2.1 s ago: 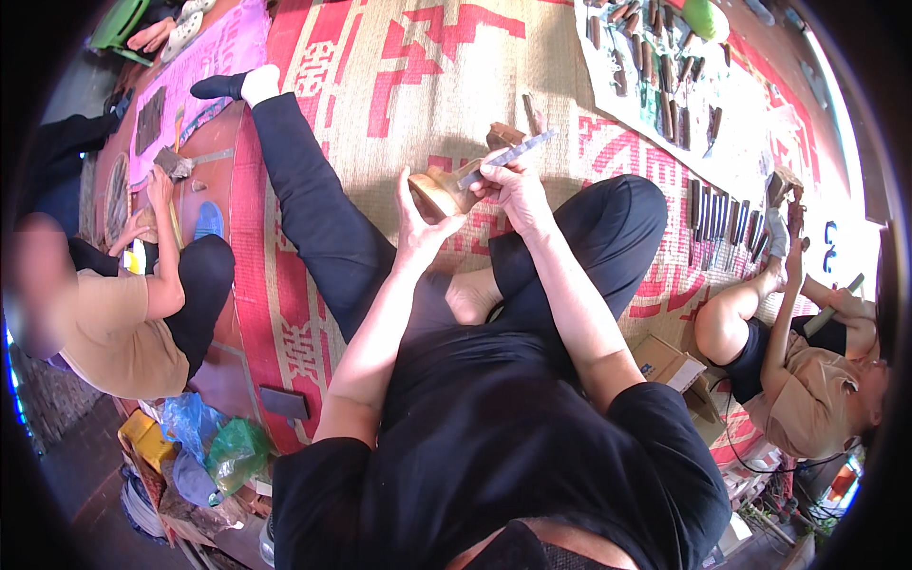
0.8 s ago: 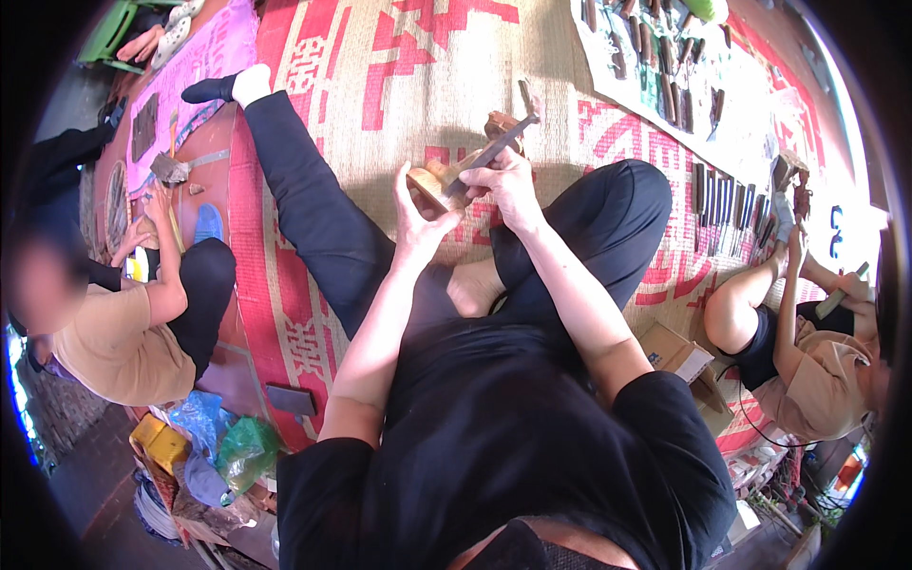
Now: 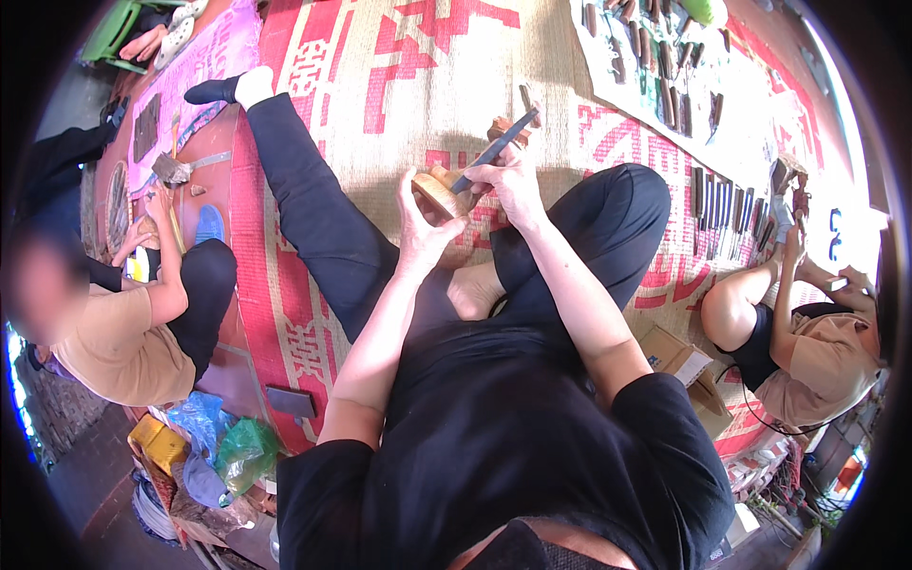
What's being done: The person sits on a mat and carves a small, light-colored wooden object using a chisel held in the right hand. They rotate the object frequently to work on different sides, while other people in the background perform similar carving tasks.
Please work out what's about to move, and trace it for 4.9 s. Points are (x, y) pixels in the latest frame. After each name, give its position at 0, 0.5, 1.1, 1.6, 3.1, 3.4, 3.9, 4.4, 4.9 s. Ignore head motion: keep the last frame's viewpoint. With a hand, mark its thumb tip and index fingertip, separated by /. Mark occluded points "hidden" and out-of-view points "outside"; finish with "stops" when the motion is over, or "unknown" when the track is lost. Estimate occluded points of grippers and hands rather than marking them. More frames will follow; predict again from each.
flat steel chisel: (493, 151) (486, 155) (485, 154) (496, 149) (482, 141) stops
left hand: (464, 222)/(413, 172) (464, 222)/(414, 171) (473, 226)/(418, 175) (473, 227)/(422, 175) (475, 230)/(426, 177) stops
right hand: (471, 172)/(479, 165) (468, 172)/(476, 165) (468, 171)/(478, 164) (471, 168)/(480, 163) (460, 162)/(472, 148) (462, 158)/(472, 146) stops

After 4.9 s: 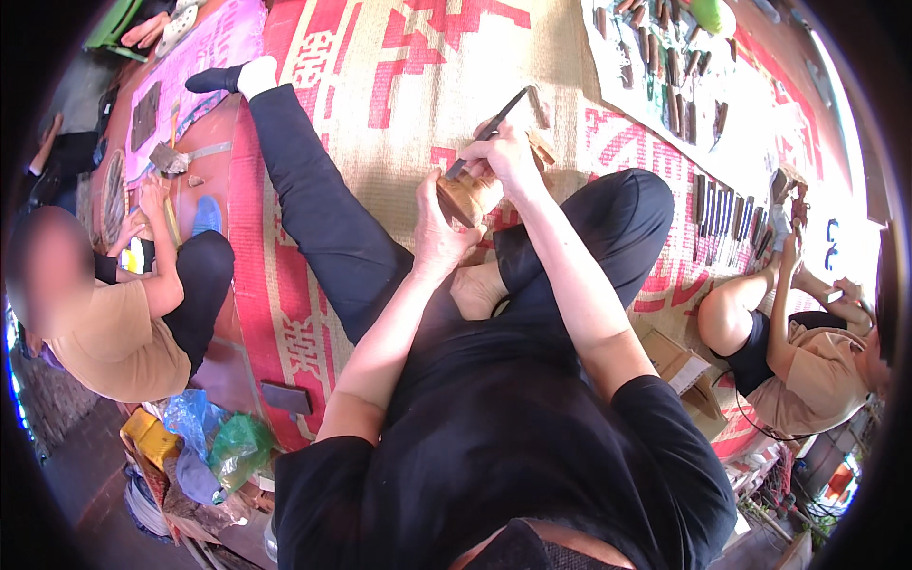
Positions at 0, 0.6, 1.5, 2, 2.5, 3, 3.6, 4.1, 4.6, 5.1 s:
flat steel chisel: (486, 134) (495, 135) (499, 140) (504, 139) (497, 147) (509, 150) (497, 151) (503, 142) (502, 148) (512, 150)
right hand: (467, 151)/(480, 140) (474, 152)/(487, 140) (476, 161)/(489, 141) (479, 161)/(494, 144) (476, 165)/(487, 154) (485, 167)/(499, 157) (478, 165)/(490, 155) (481, 159)/(492, 151) (483, 165)/(496, 155) (487, 167)/(499, 157)

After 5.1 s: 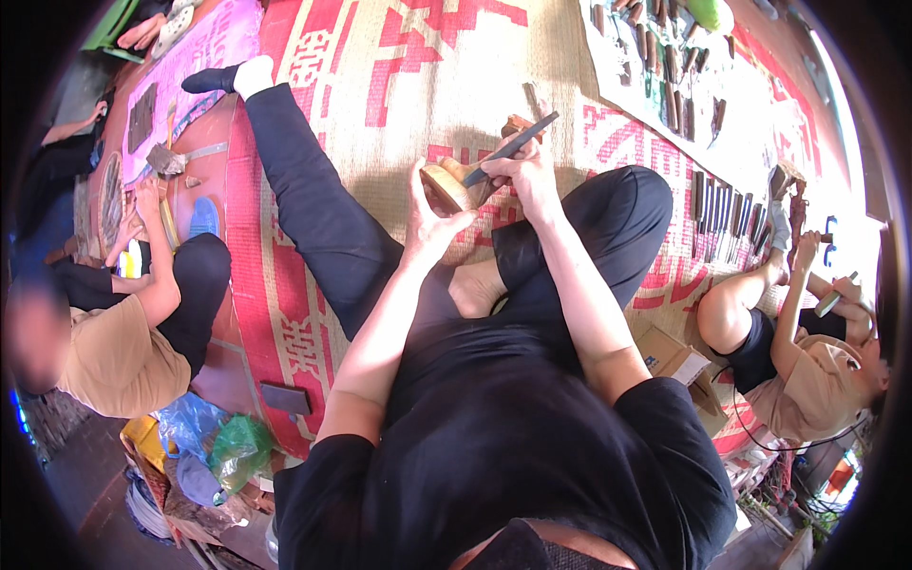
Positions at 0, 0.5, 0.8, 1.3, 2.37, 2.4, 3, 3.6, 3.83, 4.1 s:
flat steel chisel: (509, 148) (507, 148) (512, 149) (506, 153) (495, 156) (495, 156) (497, 145) (501, 140) (495, 144) (485, 146)

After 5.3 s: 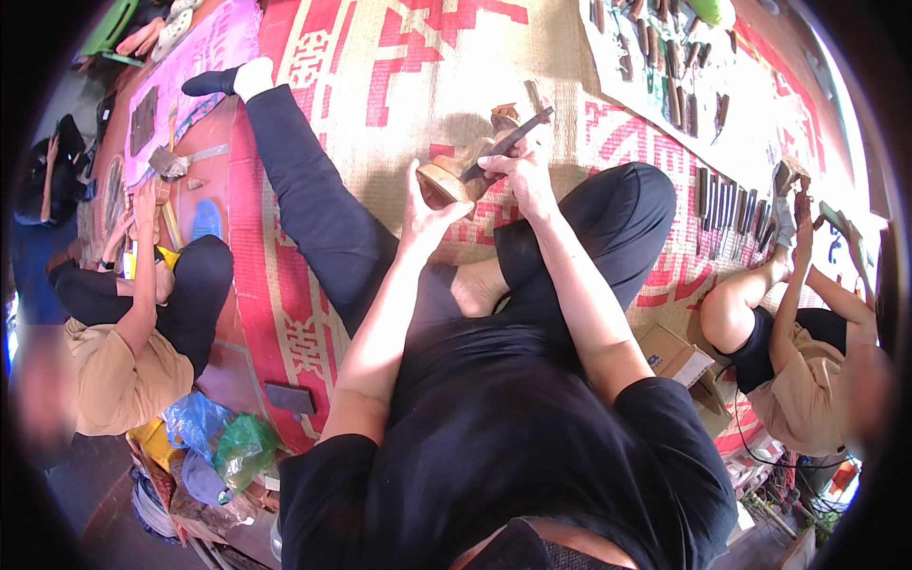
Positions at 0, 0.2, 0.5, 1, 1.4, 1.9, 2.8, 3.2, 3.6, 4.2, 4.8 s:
flat steel chisel: (506, 144) (496, 151) (497, 144) (488, 140) (485, 136) (488, 130) (491, 136) (494, 134) (492, 134) (496, 131) (482, 140)
right hand: (482, 162)/(493, 150) (477, 168)/(487, 155) (474, 163)/(482, 145) (468, 157)/(476, 142) (464, 156)/(474, 144) (468, 151)/(476, 141) (470, 154)/(478, 141) (473, 152)/(482, 140) (472, 152)/(483, 139) (472, 149)/(482, 139) (465, 157)/(476, 141)

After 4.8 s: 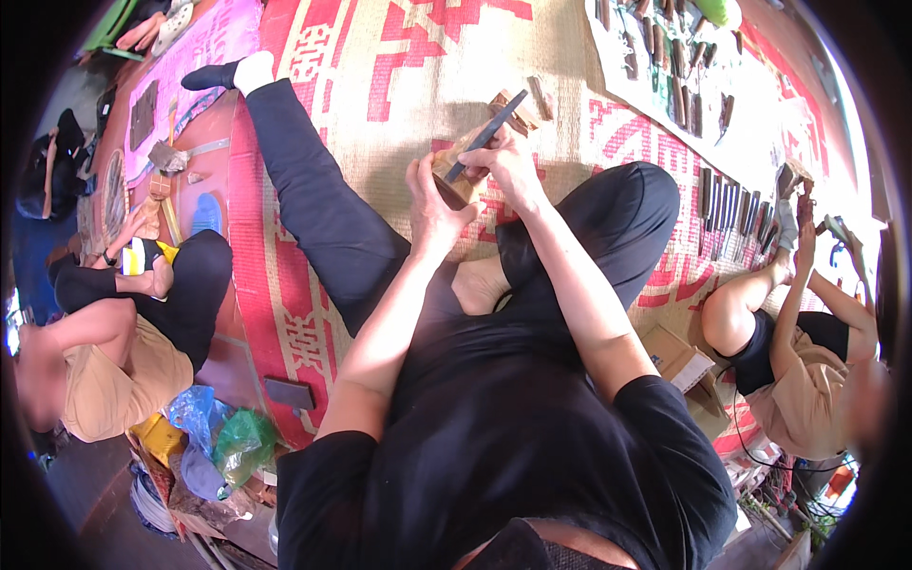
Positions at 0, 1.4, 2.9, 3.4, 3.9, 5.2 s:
flat steel chisel: (486, 135) (490, 136) (511, 135) stops

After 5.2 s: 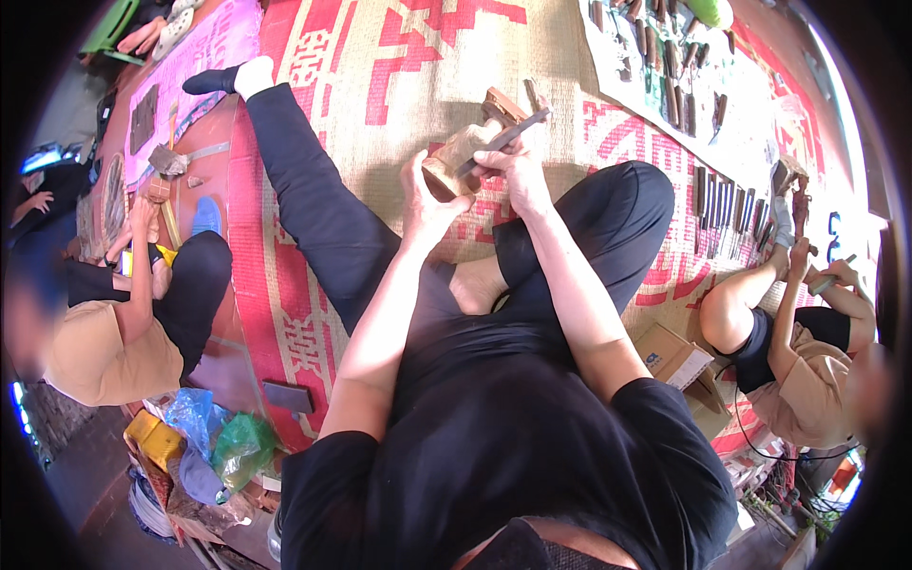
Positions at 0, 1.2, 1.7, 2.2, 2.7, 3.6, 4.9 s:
left hand: (468, 201)/(424, 150) (452, 197)/(416, 153) (459, 207)/(416, 152) (460, 203)/(419, 148) (451, 198)/(423, 160) (458, 201)/(408, 154) (487, 209)/(431, 158)
right hand: (482, 153)/(487, 143) (472, 157)/(482, 140) (474, 161)/(480, 148) (476, 162)/(482, 149) (469, 166)/(481, 156) (461, 155)/(479, 153) (489, 158)/(495, 142)

